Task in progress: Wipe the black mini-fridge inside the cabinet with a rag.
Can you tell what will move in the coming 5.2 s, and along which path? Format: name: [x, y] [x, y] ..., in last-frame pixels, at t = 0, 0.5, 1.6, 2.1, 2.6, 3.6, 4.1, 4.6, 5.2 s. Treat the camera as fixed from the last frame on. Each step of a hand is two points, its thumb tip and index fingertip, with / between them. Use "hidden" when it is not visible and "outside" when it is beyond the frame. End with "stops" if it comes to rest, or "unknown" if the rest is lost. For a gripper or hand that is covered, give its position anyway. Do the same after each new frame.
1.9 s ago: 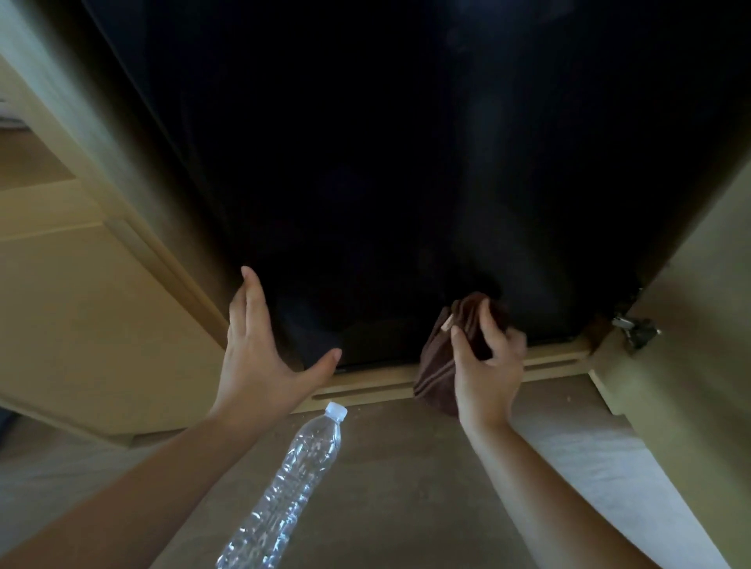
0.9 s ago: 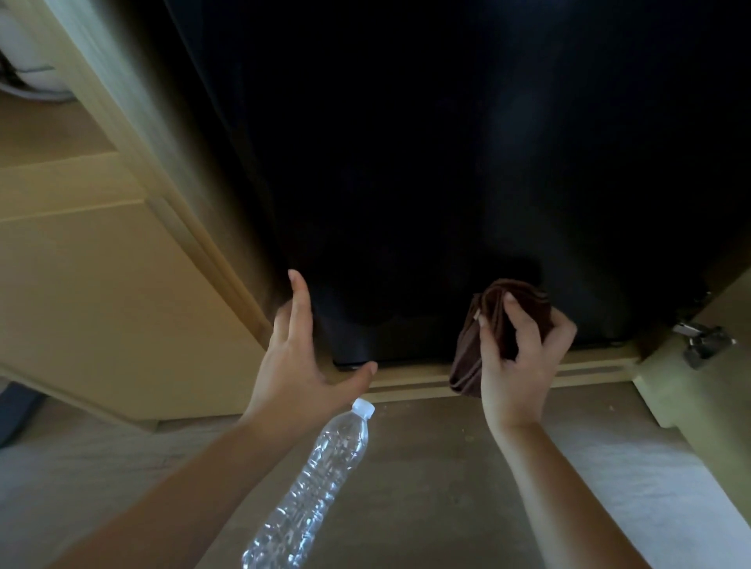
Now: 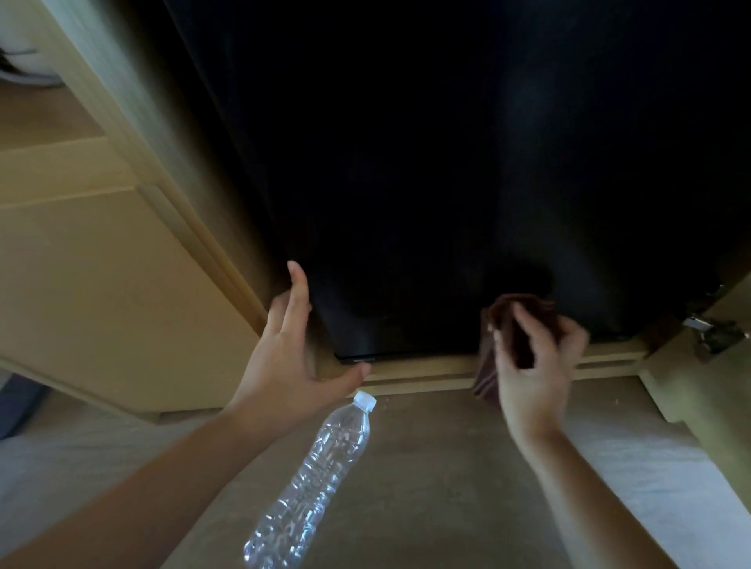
brown rag: [505, 340] [409, 365] [370, 343] [338, 370] [333, 380] [472, 396] [379, 411] [341, 445] [363, 438]
left hand: [375, 374]/[290, 253] [358, 364]/[286, 259] [279, 409]/[265, 322] [251, 421]/[244, 331] [256, 422]/[249, 338] [334, 380]/[307, 304] [339, 387]/[310, 304] [337, 394]/[312, 304] [343, 399]/[314, 307]
right hand: [495, 337]/[511, 306] [398, 354]/[401, 316] [366, 325]/[382, 295] [338, 342]/[347, 315] [328, 352]/[334, 330] [470, 358]/[480, 343] [381, 365]/[389, 351] [347, 375]/[360, 364] [367, 373]/[380, 363]

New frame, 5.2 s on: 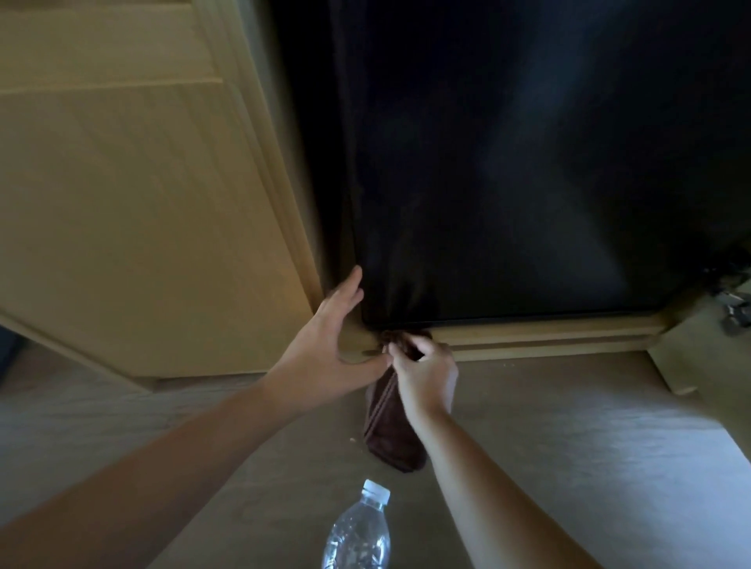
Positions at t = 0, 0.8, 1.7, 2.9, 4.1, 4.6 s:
brown rag: [391, 405] [473, 378] [583, 358] [465, 390] [448, 400] [460, 379]
left hand: [396, 359]/[359, 263] [418, 350]/[359, 254] [440, 344]/[357, 257] [429, 352]/[359, 255] [411, 356]/[356, 257] [414, 352]/[357, 255]
right hand: [395, 339]/[406, 330] [483, 320]/[487, 311] [622, 314]/[630, 312] [486, 333]/[488, 327] [454, 336]/[455, 332] [479, 322]/[480, 320]

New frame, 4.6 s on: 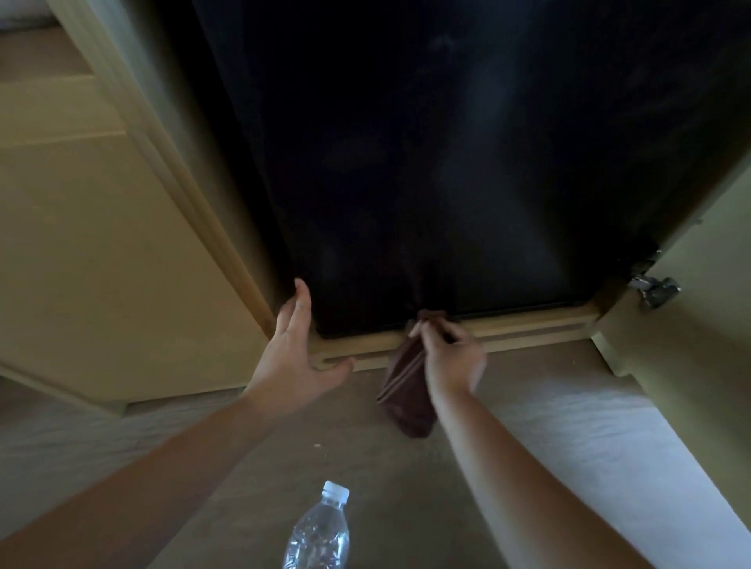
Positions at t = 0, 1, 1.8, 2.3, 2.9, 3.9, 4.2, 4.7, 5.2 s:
brown rag: [411, 378] [564, 60] [572, 30] [499, 36] [595, 1] [742, 3] outside [365, 30] [293, 22]
left hand: [356, 355]/[297, 269] [300, 121]/outside [301, 31]/outside [337, 21]/outside [334, 4]/outside [318, 20]/outside [306, 27]/outside outside outside
right hand: [425, 323]/[427, 321] outside outside outside outside outside outside outside outside

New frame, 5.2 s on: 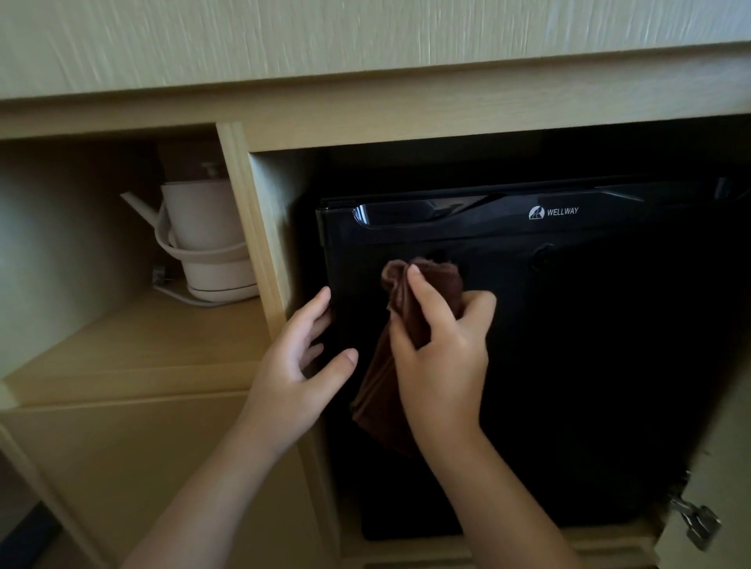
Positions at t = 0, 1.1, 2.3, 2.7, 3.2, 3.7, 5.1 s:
brown rag: [390, 352] [375, 357] [633, 409] [538, 444] [638, 468] [557, 486] [638, 535]
left hand: [357, 358]/[334, 282] [327, 349]/[299, 280] [425, 392]/[340, 303] [424, 420]/[339, 336] [432, 464]/[345, 381] [407, 479]/[346, 397] [418, 511]/[347, 428]
right hand: [393, 315]/[412, 261] [369, 352]/[373, 298] [648, 369]/[673, 334] [531, 430]/[542, 387] [646, 437]/[666, 405] [555, 457]/[569, 422] [632, 497]/[647, 466]

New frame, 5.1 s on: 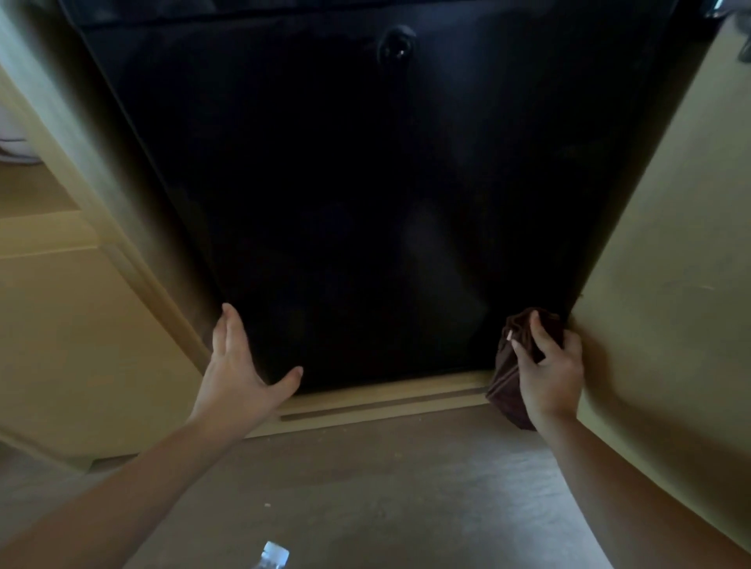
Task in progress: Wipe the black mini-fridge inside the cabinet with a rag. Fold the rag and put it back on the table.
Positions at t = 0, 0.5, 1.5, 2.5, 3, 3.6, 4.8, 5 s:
brown rag: [514, 370] [470, 402] [173, 245] hidden hidden hidden hidden hidden
left hand: [301, 363]/[224, 292] [290, 367]/[233, 314] [173, 267]/[184, 263] unknown
right hand: [515, 341]/[533, 314] [468, 354]/[484, 329] [271, 281]/[282, 241] unknown

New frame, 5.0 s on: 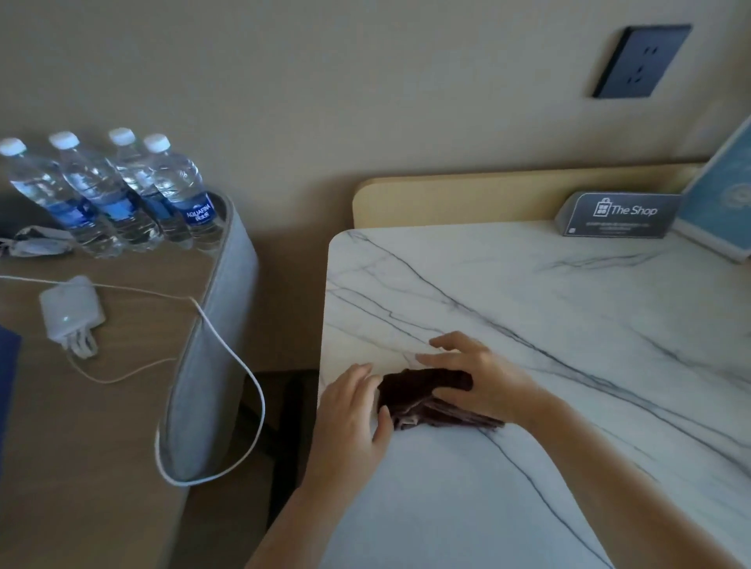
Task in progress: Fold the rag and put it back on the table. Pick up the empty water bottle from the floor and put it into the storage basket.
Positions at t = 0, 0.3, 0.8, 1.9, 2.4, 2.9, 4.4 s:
brown rag: [432, 399] [449, 390] [449, 368] [428, 218] [432, 213] [429, 226] hidden
left hand: [384, 404]/[381, 377] [427, 410]/[427, 379] [435, 402]/[429, 359] [411, 242]/[407, 222] [407, 252]/[400, 224] [433, 358]/[426, 340] outside
right hand: [432, 387]/[414, 356] [476, 403]/[471, 370] [460, 397]/[458, 361] [426, 248]/[427, 227] [439, 246]/[440, 221] [475, 358]/[478, 338] outside

